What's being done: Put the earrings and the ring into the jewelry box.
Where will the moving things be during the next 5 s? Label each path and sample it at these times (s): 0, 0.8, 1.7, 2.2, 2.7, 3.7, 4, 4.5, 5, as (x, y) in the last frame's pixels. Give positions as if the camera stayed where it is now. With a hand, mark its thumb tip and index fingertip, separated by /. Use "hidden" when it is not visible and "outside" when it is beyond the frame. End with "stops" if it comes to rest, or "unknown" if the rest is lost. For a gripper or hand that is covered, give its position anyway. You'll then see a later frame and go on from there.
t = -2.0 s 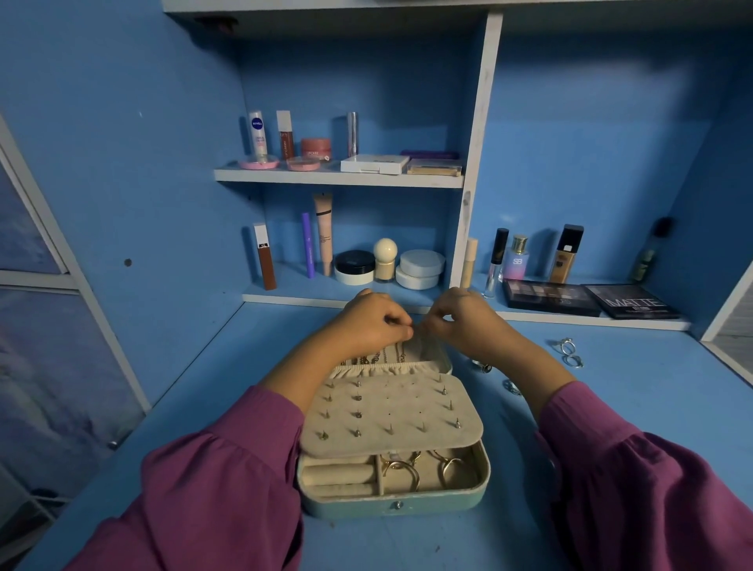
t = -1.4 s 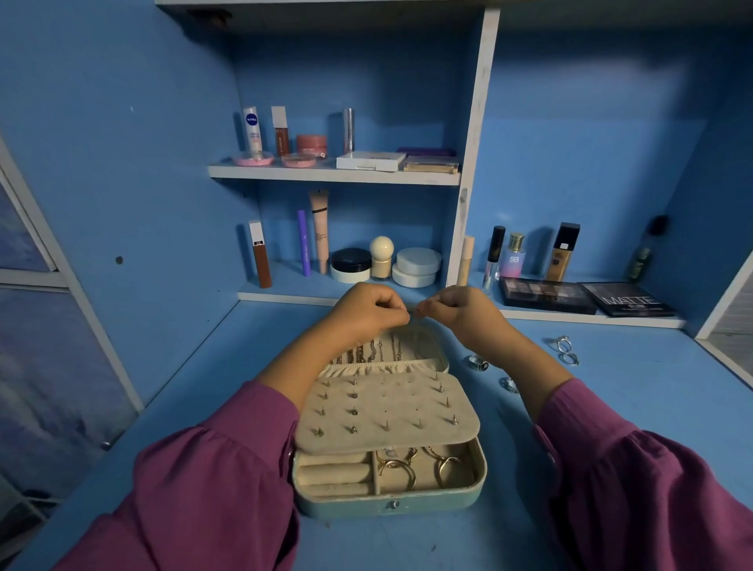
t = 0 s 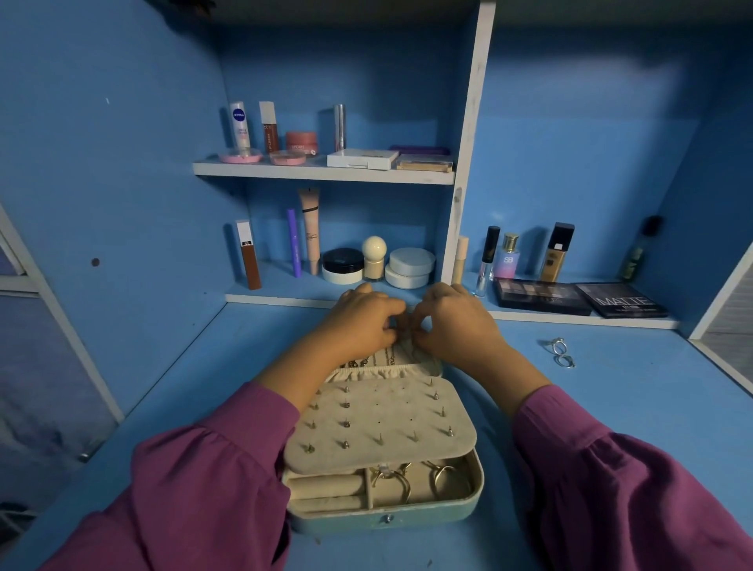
thin chain necklace: (406, 332) (413, 355) (418, 356) (403, 355) (407, 357) (415, 361) stops
silver pendant necklace: hidden hidden hidden hidden hidden (464, 343) (461, 342) (465, 339) (419, 327)
left hand: (397, 326)/(394, 328) (399, 353)/(409, 359) (411, 360)/(410, 371) (401, 334)/(409, 342) (393, 334)/(399, 343) (386, 319)/(394, 324) (386, 321)/(396, 326) (388, 322)/(397, 327) (418, 324)/(416, 321)
right hand: (413, 324)/(409, 319) (422, 344)/(418, 352) (420, 360)/(422, 356) (401, 362)/(404, 357) (400, 361)/(407, 351) (477, 337)/(473, 342) (463, 334)/(470, 340) (467, 324)/(474, 343) (417, 311)/(419, 324)

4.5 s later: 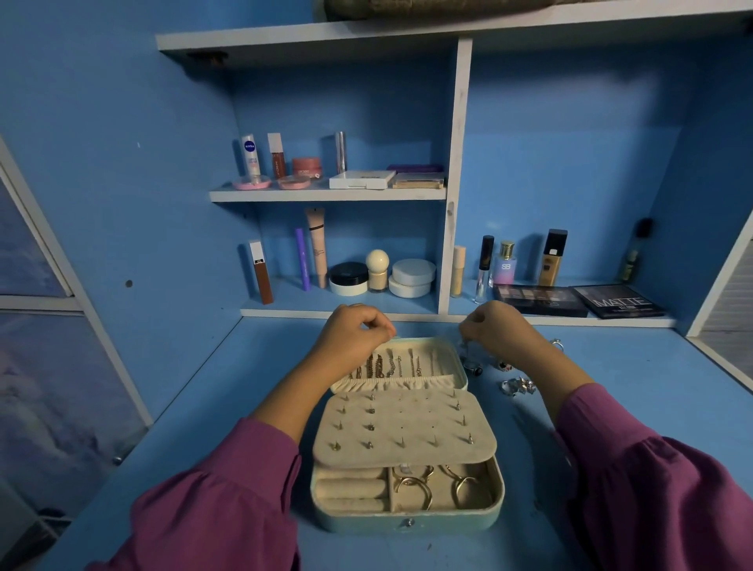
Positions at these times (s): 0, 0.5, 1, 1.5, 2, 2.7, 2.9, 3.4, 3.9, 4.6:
silver pendant necklace: (465, 343) (418, 332) (406, 319) (397, 298) (377, 293) (423, 331) (426, 327) (440, 333) (439, 339) (432, 343)
left hand: (390, 329)/(398, 333) (417, 330)/(415, 327) (401, 310)/(404, 314) (369, 280)/(374, 283) (317, 272)/(326, 280) (398, 332)/(402, 331) (414, 343)/(415, 342) (432, 367)/(435, 358) (425, 371)/(431, 373) (422, 337)/(425, 335)
right hand: (466, 329)/(473, 346) (416, 317)/(418, 330) (416, 306)/(409, 318) (414, 315)/(412, 317) (427, 310)/(424, 316) (443, 277)/(438, 288) (438, 278)/(436, 290) (437, 289)/(437, 301) (433, 305)/(434, 316) (441, 332)/(436, 334)

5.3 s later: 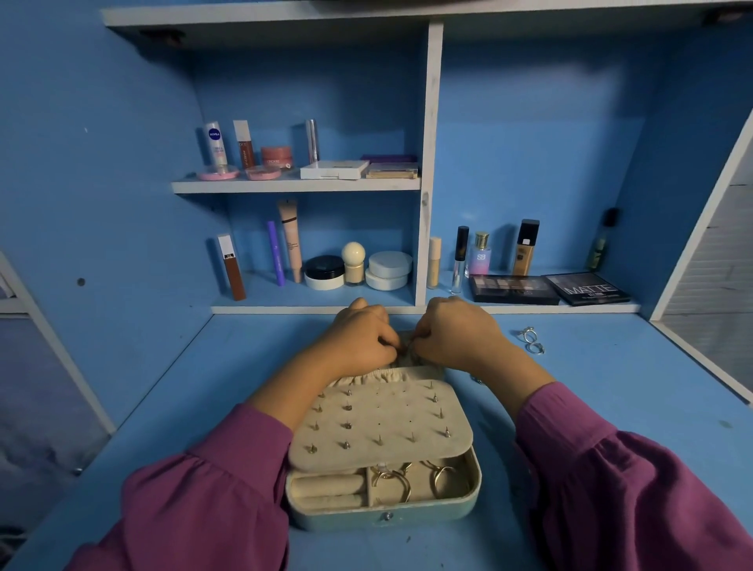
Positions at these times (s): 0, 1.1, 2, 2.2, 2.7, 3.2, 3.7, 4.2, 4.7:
silver pendant necklace: (405, 348) (416, 358) (414, 359) (415, 355) (418, 360) (413, 363) (405, 354) (404, 363) (414, 356)
left hand: (394, 346)/(405, 349) (401, 365)/(416, 363) (406, 366)/(411, 373) (410, 363)/(409, 361) (412, 370)/(415, 360) (406, 373)/(414, 365) (384, 353)/(393, 342) (394, 369)/(407, 362) (393, 364)/(405, 354)
right hand: (410, 335)/(411, 338) (419, 364)/(414, 354) (420, 362)/(415, 358) (419, 359)/(415, 353) (420, 362)/(415, 358) (420, 369)/(417, 365) (419, 364)/(410, 356) (405, 360)/(415, 366) (411, 332)/(423, 350)

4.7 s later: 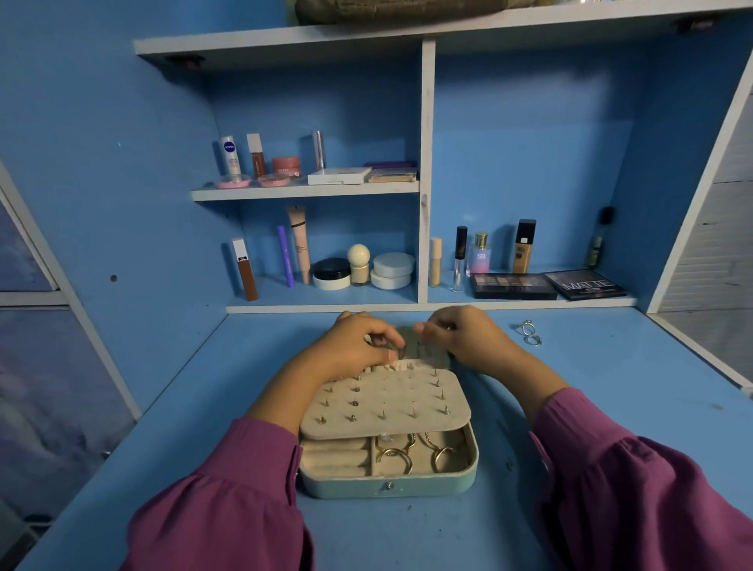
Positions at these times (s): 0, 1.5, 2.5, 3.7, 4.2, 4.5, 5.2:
left hand: (396, 354)/(407, 345) (384, 356)/(403, 359) (350, 347)/(370, 348) (320, 390)/(330, 377) (328, 368)/(324, 366) (324, 351)/(323, 356) (327, 364)/(325, 364)
right hand: (413, 324)/(424, 341) (409, 354)/(418, 353) (423, 334)/(410, 342) (454, 369)/(440, 366) (447, 361)/(443, 356) (441, 348)/(446, 353) (445, 371)/(456, 378)

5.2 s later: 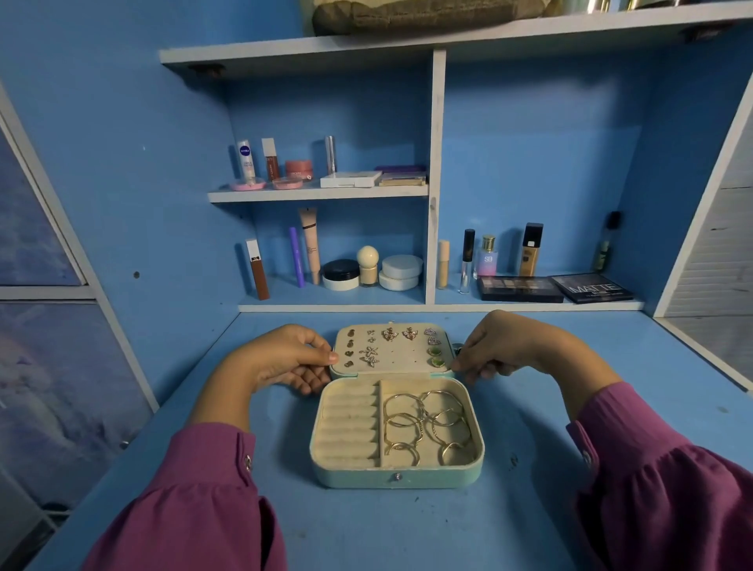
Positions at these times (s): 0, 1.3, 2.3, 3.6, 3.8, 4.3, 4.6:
mint green jewelry box: (397, 409) (387, 380) stops
silver ring with dark stone: hidden (458, 349) hidden (352, 341) (349, 347) (342, 360) (342, 364)
silver ring with stone setting: hidden (486, 345) (486, 345) (416, 325) (404, 332) (364, 354) (360, 360)
left hand: (337, 361)/(334, 361) (330, 328)/(331, 331) (450, 331)/(452, 327) (350, 338)/(350, 337) (347, 352)/(349, 345) (342, 364)/(349, 352) (342, 369)/(345, 358)
right hand: (452, 370)/(463, 376) (475, 315)/(472, 320) (491, 346)/(483, 348) (410, 334)/(412, 333) (400, 339)/(400, 329) (368, 358)/(359, 339) (365, 358)/(358, 349)

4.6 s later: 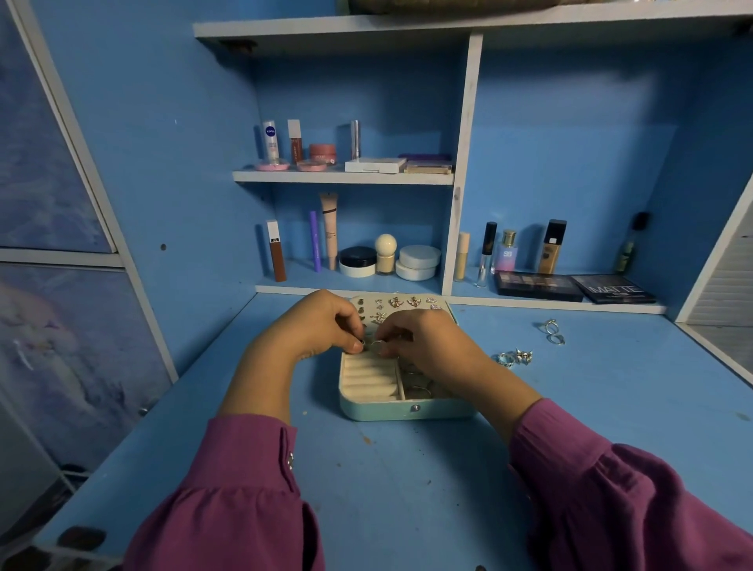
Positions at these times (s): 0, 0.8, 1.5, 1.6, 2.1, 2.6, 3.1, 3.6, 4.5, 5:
silver band ring: (505, 358) (505, 358) (505, 358) (505, 358) (505, 358) (505, 358) (505, 358) (509, 358) (416, 349) (359, 344)
ornate silver ring: (524, 357) (524, 357) (524, 357) (524, 357) (524, 357) (524, 357) (524, 357) (524, 357) (511, 320) (423, 333)
left hand: (358, 353)/(362, 342) (356, 355)/(361, 345) (362, 355)/(361, 343) (361, 356)/(361, 343) (356, 350)/(364, 343) (371, 334)/(374, 335) (471, 342)/(479, 340) (501, 353)/(507, 349) (456, 316)/(450, 322) (358, 340)/(362, 342)
right hand: (381, 343)/(375, 334) (376, 353)/(359, 345) (378, 352)/(362, 349) (382, 347)/(365, 346) (377, 350)/(363, 346) (392, 336)/(376, 330) (516, 337)/(508, 334) (528, 368)/(519, 356) (510, 320)/(511, 321) (420, 330)/(418, 327)

